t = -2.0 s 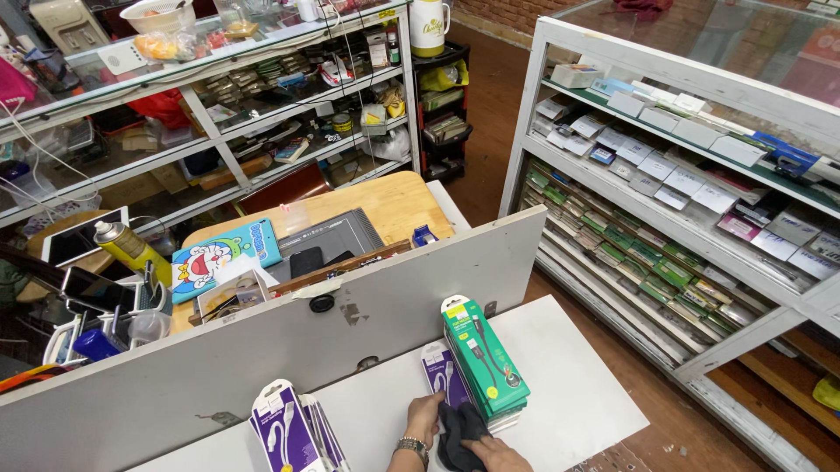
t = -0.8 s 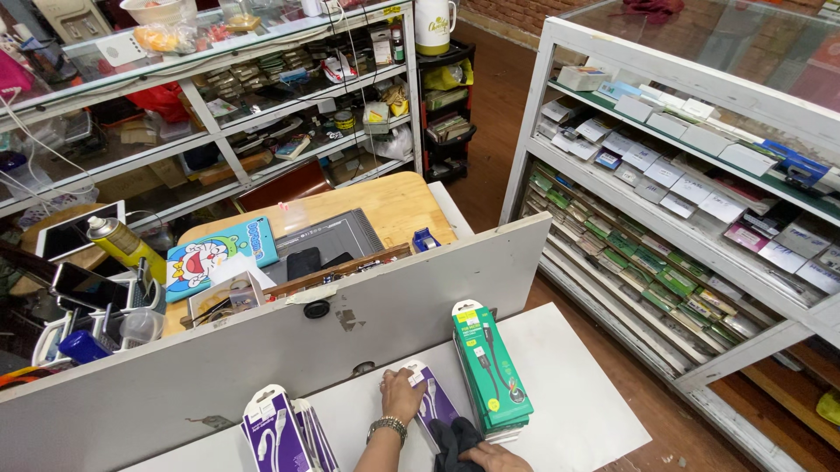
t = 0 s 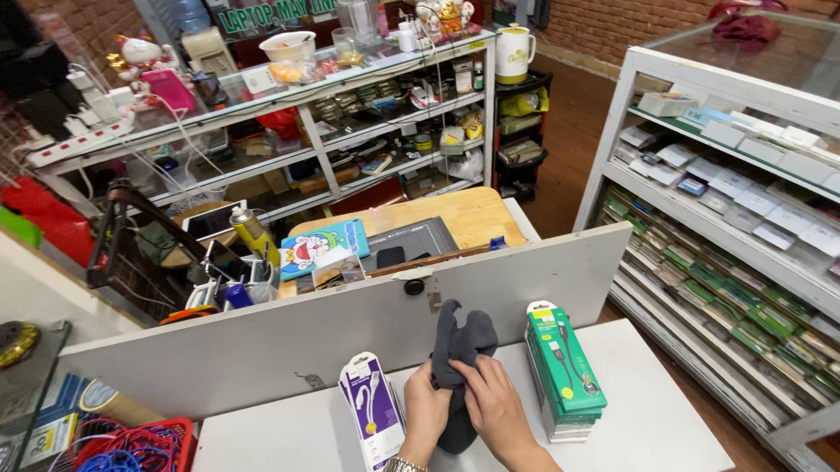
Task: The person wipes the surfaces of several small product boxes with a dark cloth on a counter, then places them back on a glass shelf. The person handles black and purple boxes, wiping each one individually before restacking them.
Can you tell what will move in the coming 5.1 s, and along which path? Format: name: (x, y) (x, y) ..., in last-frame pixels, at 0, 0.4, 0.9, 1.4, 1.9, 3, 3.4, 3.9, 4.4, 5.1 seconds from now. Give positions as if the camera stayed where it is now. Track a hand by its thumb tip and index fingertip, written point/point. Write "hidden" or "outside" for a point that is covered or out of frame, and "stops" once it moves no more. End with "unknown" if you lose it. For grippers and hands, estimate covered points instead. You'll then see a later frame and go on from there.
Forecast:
dark grey cloth: (461, 361) (454, 410) (448, 412) (445, 342) (471, 363) (461, 393) (470, 383) (484, 418) stops
purple and white cable box: (444, 380) (426, 377) (401, 376) (446, 403) (454, 388) (428, 394) (441, 396) (393, 397) (377, 416) (365, 406)
left hand: (450, 383)/(449, 365) (429, 381)/(427, 365) (419, 362)/(376, 358) (450, 377)/(432, 352) (452, 374)/(453, 367) (428, 364)/(397, 341) (429, 369)/(459, 370) (371, 366)/(376, 360) (356, 397)/(341, 409) (358, 409)/(341, 393)
right hand: (471, 392)/(458, 363) (454, 369)/(453, 340) (443, 408)/(450, 369) (466, 368)/(454, 350) (466, 360)/(467, 341) (456, 375)/(452, 350) (464, 341)/(458, 334) (413, 380)/(406, 375) (385, 393)/(401, 375) (363, 433)/(374, 388)

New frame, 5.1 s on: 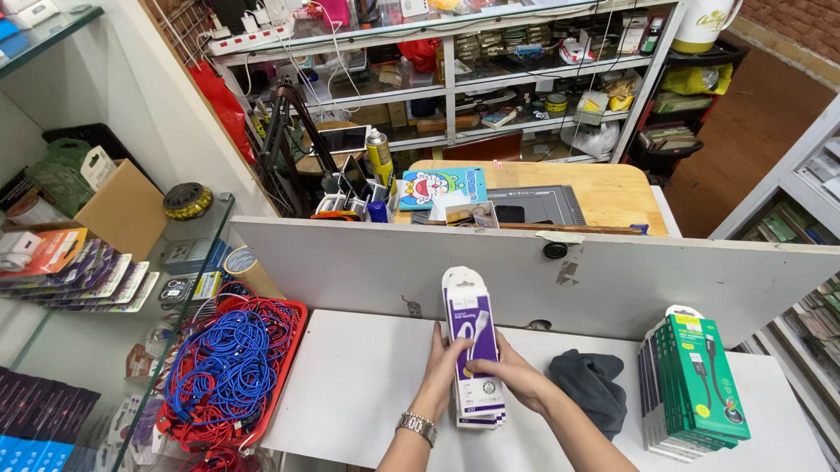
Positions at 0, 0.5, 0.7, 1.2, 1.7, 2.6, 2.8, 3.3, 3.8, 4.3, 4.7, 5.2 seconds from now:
purple and white cable box: (474, 344) (480, 376) (479, 373) (449, 331) (334, 342) (61, 329) (41, 330) (5, 332) (20, 331) stops
stack of purple and white cable boxes: (474, 357) (478, 347) (477, 343) (450, 347) (352, 368) (92, 340) (69, 338) (50, 346) (68, 344) stops
left hand: (468, 343)/(445, 325) (474, 398)/(452, 327) (475, 399)/(452, 329) (443, 352)/(426, 338) (340, 365)/(324, 363) (81, 347)/(92, 338) (87, 344)/(83, 344) (110, 360)/(125, 349) (150, 343)/(153, 333) (310, 316)/(322, 306) (417, 344)/(418, 340) (457, 378)/(465, 383)
right hand: (470, 366)/(480, 330) (471, 405)/(484, 339) (472, 404)/(487, 340) (457, 352)/(463, 336) (368, 351)/(356, 340) (93, 314)/(97, 323) (67, 323)/(73, 332) (33, 320)/(52, 327) (130, 289)/(124, 300) (316, 293)/(307, 298) (452, 318)/(449, 314) (479, 375)/(485, 384)

